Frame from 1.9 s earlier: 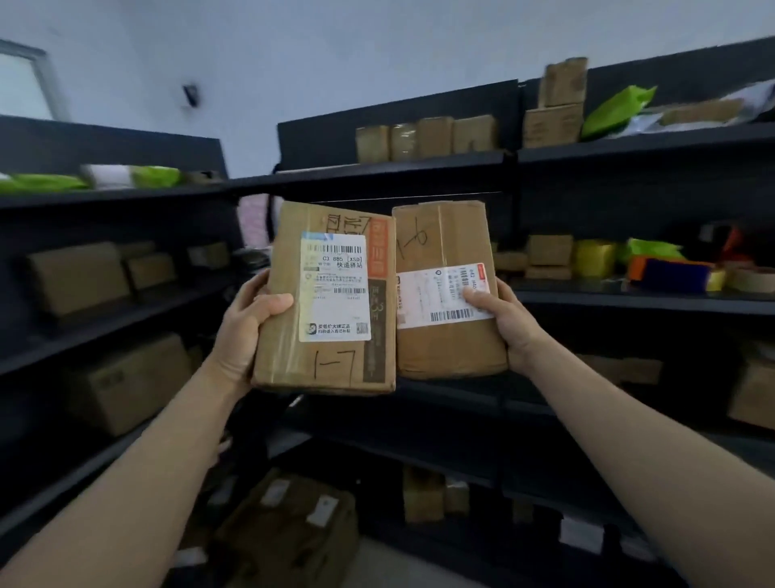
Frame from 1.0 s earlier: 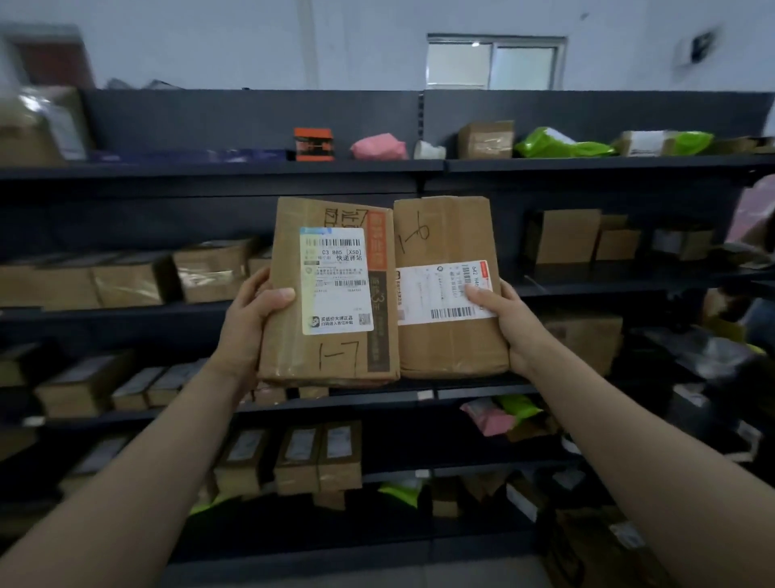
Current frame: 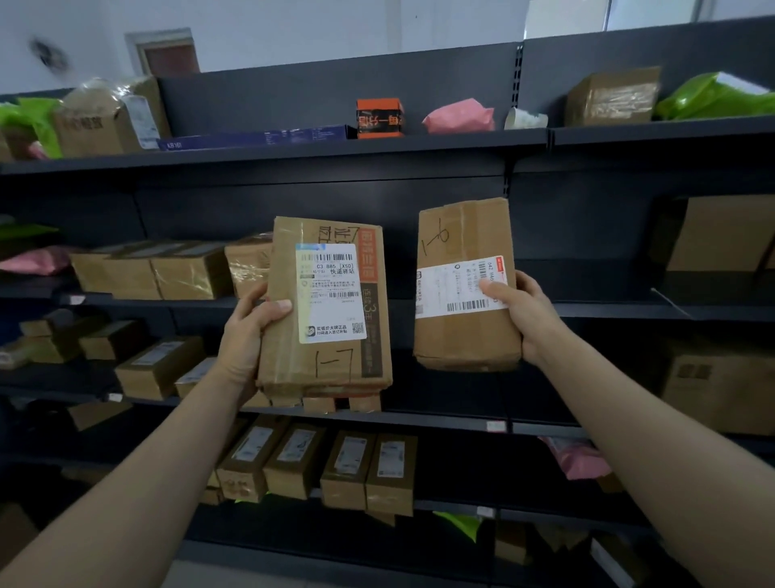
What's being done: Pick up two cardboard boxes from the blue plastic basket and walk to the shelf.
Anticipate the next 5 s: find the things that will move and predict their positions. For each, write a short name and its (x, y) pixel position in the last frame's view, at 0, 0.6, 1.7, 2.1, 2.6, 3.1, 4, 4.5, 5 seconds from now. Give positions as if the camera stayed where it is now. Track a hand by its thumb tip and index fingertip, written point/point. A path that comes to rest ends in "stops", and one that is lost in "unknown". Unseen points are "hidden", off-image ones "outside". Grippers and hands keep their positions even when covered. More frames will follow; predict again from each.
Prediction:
cardboard box with orange end, marked 1-7: (327, 307) (302, 274) (293, 296) (313, 383) (400, 402) (436, 400) (430, 383) stops
brown cardboard box marked 1-6: (466, 285) (420, 261) (391, 274) (396, 271) (396, 271) (396, 271) (396, 271) (392, 268) (401, 269)
left hand: (290, 308)/(276, 282) (268, 267)/(262, 252) (259, 296)/(263, 281) (276, 369)/(285, 361) (370, 375)/(374, 377) (413, 365)/(416, 376) (405, 347)/(400, 334) (337, 282)/(335, 248) (339, 279)/(340, 253)
right hand: (479, 286)/(501, 273) (417, 246)/(429, 254) (384, 260)/(387, 241) (376, 317)/(375, 296) (418, 338)/(412, 323) (443, 308)/(437, 305) (420, 285)/(417, 274) (388, 284)/(388, 248) (399, 290)/(397, 255)

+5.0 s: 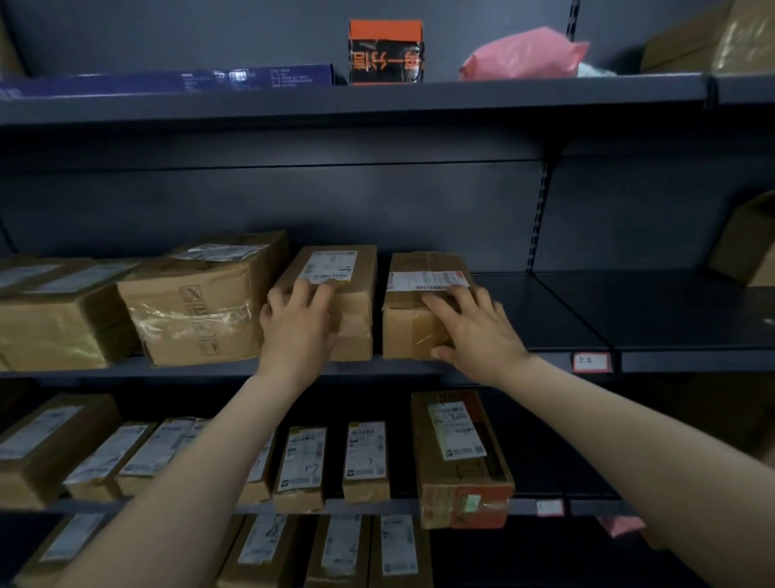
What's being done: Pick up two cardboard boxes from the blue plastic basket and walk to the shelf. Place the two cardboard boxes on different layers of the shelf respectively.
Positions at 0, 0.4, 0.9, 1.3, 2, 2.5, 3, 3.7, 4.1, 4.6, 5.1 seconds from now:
brown cardboard box marked 1-6: (426, 304) (452, 294) (484, 278) (488, 279) (499, 278) (491, 277) stops
plain cardboard box with white label: (329, 301) (367, 294) (394, 277) (396, 275) stops
large cardboard box with shiny tape: (203, 301) (203, 301) (203, 301) (203, 301) (203, 301) (203, 301) (203, 301) (247, 282) (266, 272) (272, 272) (272, 272)
medium cardboard box with shiny taped end: (63, 314) (63, 314) (63, 314) (63, 314) (63, 314) (63, 314) (63, 314) (137, 296) (165, 282) (175, 276) (173, 274)
left hand: (331, 329)/(330, 285) (369, 315)/(368, 277) (397, 295)/(395, 263) (401, 293)/(397, 260) (401, 289)/(399, 258) (386, 291)/(393, 248) (136, 266)/(138, 226) (129, 306)/(133, 262) (168, 289)/(168, 250) (167, 289)/(173, 248) (162, 283)/(164, 239)
right hand: (430, 344)/(424, 286) (459, 331)/(453, 278) (495, 311)/(489, 265) (502, 310)/(494, 265) (515, 309)/(505, 263) (483, 297)/(481, 262) (197, 275)/(212, 229) (198, 299)/(199, 247) (221, 286)/(221, 238) (226, 286)/(224, 234) (214, 282)/(213, 232)

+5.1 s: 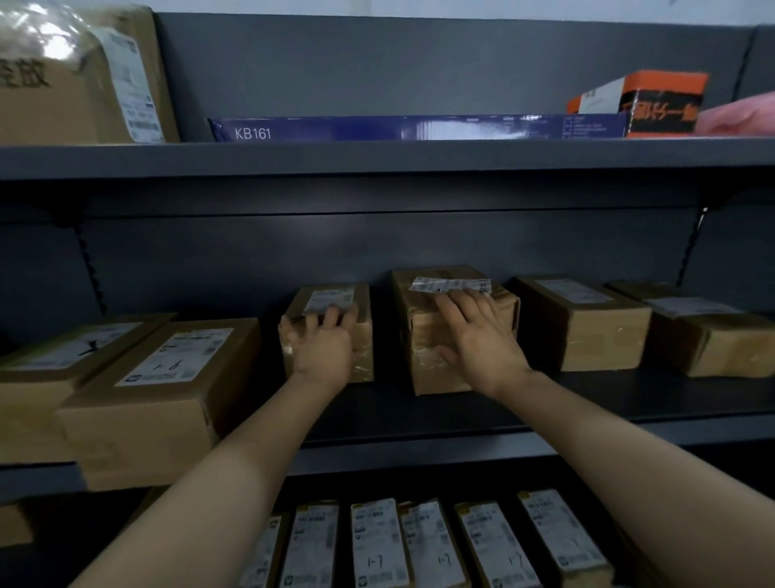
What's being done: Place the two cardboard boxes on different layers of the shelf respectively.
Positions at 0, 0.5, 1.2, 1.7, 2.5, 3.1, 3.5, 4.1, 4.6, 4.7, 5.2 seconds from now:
medium cardboard box with shiny taped end: (328, 331) (348, 337) stops
medium plain cardboard box with label: (160, 398) (160, 398) (180, 375) (190, 352) (193, 340) (195, 337) (199, 353) stops
taped cardboard box with black mark on label: (61, 382) (61, 382) (65, 381) (79, 354) (79, 345) (83, 344) (78, 355) stops
wide flat cardboard box with long label: (133, 563) (133, 563) (133, 563) (133, 563) (133, 563) (133, 563) (133, 563) (133, 563) (130, 568) (138, 566) (145, 534)
small labelled cardboard box: (256, 565) (256, 565) (256, 565) (256, 565) (256, 565) (256, 565) (256, 565) (256, 565) (242, 570) (255, 563) (261, 537)
left hand: (351, 346)/(351, 295) (153, 355)/(156, 313) (69, 393)/(83, 342) (73, 368)/(90, 322) (56, 366)/(91, 315) (58, 365)/(90, 314) (51, 370)/(67, 318) (64, 512)/(84, 476) outside/(146, 564) outside/(160, 556) outside/(168, 536)
right hand: (438, 346)/(437, 288) (216, 371)/(223, 307) (165, 407)/(156, 340) (174, 380)/(166, 321) (174, 363)/(171, 310) (174, 361)/(172, 308) (159, 363)/(159, 311) (109, 502)/(123, 457) outside/(201, 558) outside/(218, 555) (237, 582)/(226, 533)

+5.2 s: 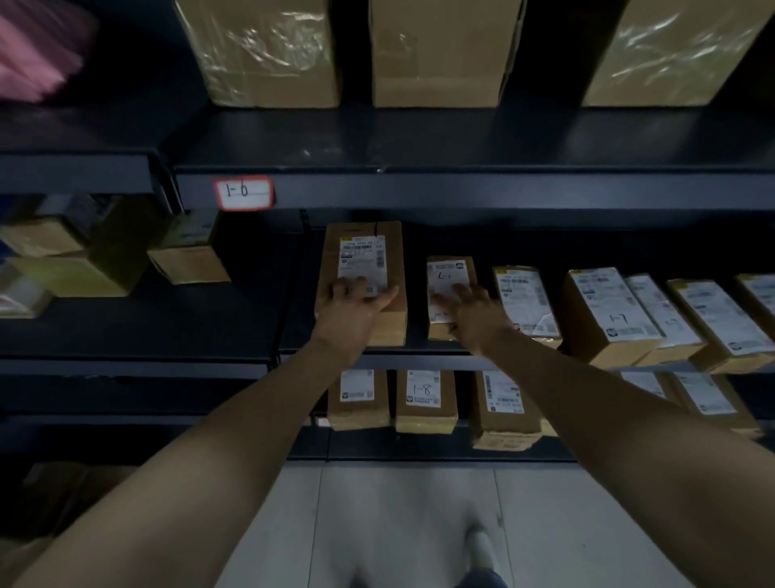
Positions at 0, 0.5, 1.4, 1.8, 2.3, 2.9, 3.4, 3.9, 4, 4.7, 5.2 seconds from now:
wide flat cardboard box with long label: (362, 281) (340, 266) (331, 247) stops
small labelled cardboard box: (452, 296) (427, 258) (431, 246) stops
small labelled cardboard box: (527, 306) (527, 306) (527, 306) (529, 308) (511, 269) (503, 245) stops
small tall labelled cardboard box: (612, 316) (612, 316) (612, 316) (602, 316) (580, 265) (576, 240) (583, 241) stops
small labelled cardboard box: (664, 318) (664, 318) (664, 318) (664, 318) (664, 318) (664, 318) (664, 318) (662, 317) (661, 315) (643, 256) (639, 245)
small labelled cardboard box: (722, 324) (722, 324) (722, 324) (722, 324) (722, 324) (722, 324) (722, 324) (704, 324) (701, 322) (694, 258) (690, 246)
left hand: (361, 323)/(390, 284) (341, 280)/(368, 246) (432, 296)/(440, 257) (545, 346)/(556, 313) (516, 295)/(533, 275) (505, 260)/(520, 243) (588, 280)/(595, 253) (681, 354)/(690, 322) (672, 339)/(692, 315) (650, 272)/(663, 250) (641, 258)/(656, 236)
right hand: (454, 327)/(432, 288) (436, 286)/(412, 244) (483, 301)/(479, 267) (597, 357)/(604, 306) (583, 285)/(577, 247) (577, 261)/(570, 219) (639, 296)/(641, 257) (747, 354)/(741, 305) (738, 353)/(727, 304) (713, 281)/(698, 243) (695, 269)/(688, 231)

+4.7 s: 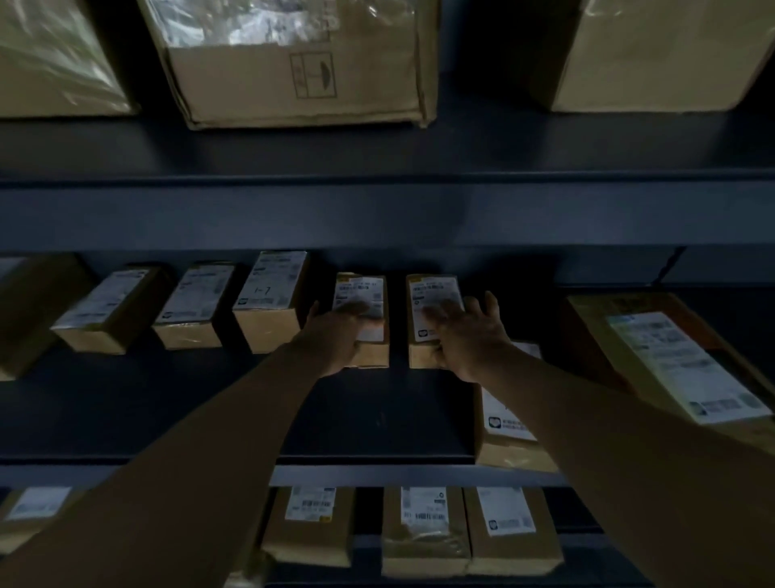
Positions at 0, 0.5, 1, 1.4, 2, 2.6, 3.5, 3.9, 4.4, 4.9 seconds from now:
cardboard box with orange end, marked 1-7: (672, 370) (672, 370) (672, 370) (656, 386) (627, 329) (644, 316) (673, 309) stops
small labelled cardboard box: (361, 318) (360, 304) (352, 305) stops
small labelled cardboard box: (435, 319) (431, 304) (436, 302) (436, 302) (436, 302) (436, 302) (436, 302) (438, 304) (448, 305) (440, 309)
small labelled cardboard box: (513, 412) (513, 412) (513, 412) (521, 401) (534, 337) (548, 309) (567, 309) (544, 306) (536, 303) (535, 309)
left hand: (356, 338)/(383, 310) (356, 320)/(382, 293) (446, 331)/(456, 288) (530, 467)/(556, 424) (542, 362)/(560, 334) (548, 331)/(562, 304) (484, 340)/(494, 301) (440, 347)/(444, 306) (458, 352)/(456, 301) (541, 467)/(559, 444)
right hand: (437, 349)/(424, 301) (427, 333)/(422, 286) (482, 333)/(483, 276) (651, 482)/(663, 375) (656, 382)/(655, 302) (665, 350)/(665, 276) (602, 372)/(585, 325) (539, 358)/(527, 306) (535, 356)/(526, 303) (599, 489)/(581, 450)

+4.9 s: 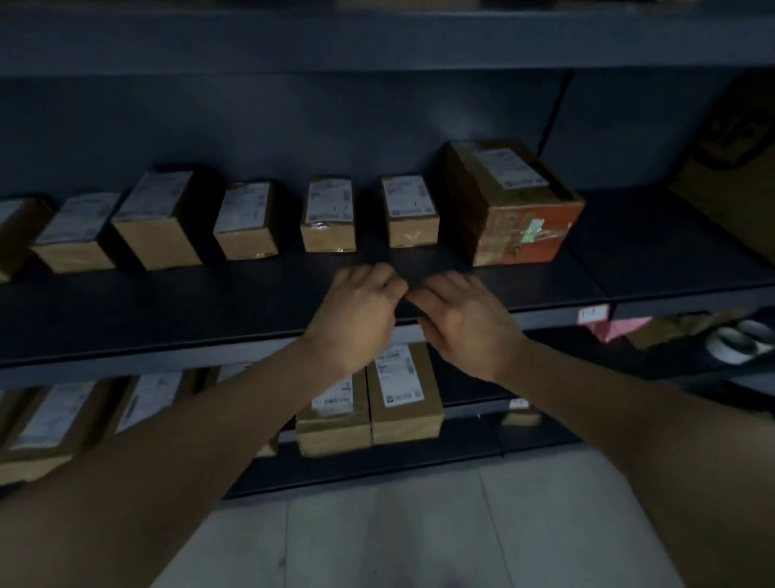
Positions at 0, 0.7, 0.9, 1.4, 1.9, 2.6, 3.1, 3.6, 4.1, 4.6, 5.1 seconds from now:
oblong cardboard box with white label: (403, 390) (403, 400) (401, 383) (435, 348) (453, 328) (456, 320) stops
oblong cardboard box with taped end: (333, 410) (336, 407) (332, 394) (356, 357) (370, 342) (377, 328) (378, 327) (384, 322) stops
oblong cardboard box with scribbled label: (240, 382) (240, 382) (240, 382) (240, 382) (240, 382) (240, 382) (240, 382) (240, 382) (237, 415) (271, 363) (279, 346)
long cardboard box with printed Chinese characters: (148, 402) (148, 402) (148, 402) (148, 402) (148, 402) (148, 402) (148, 402) (148, 402) (164, 409) (193, 365) (196, 363)
left hand: (382, 310)/(398, 293) (351, 430)/(358, 397) (341, 415)/(356, 377) (365, 373)/(376, 340) (378, 355)/(389, 326) (385, 343)/(397, 315) (386, 348)/(398, 315) (288, 373)/(286, 339) (181, 469)/(175, 408) (210, 414)/(207, 363) (213, 410)/(207, 361)
right hand: (432, 326)/(418, 299) (388, 426)/(384, 384) (388, 406)/(382, 370) (433, 369)/(424, 337) (450, 350)/(443, 319) (454, 342)/(448, 313) (460, 346)/(451, 311) (316, 401)/(307, 368) (221, 446)/(206, 401) (254, 389)/(244, 351) (268, 370)/(254, 337)

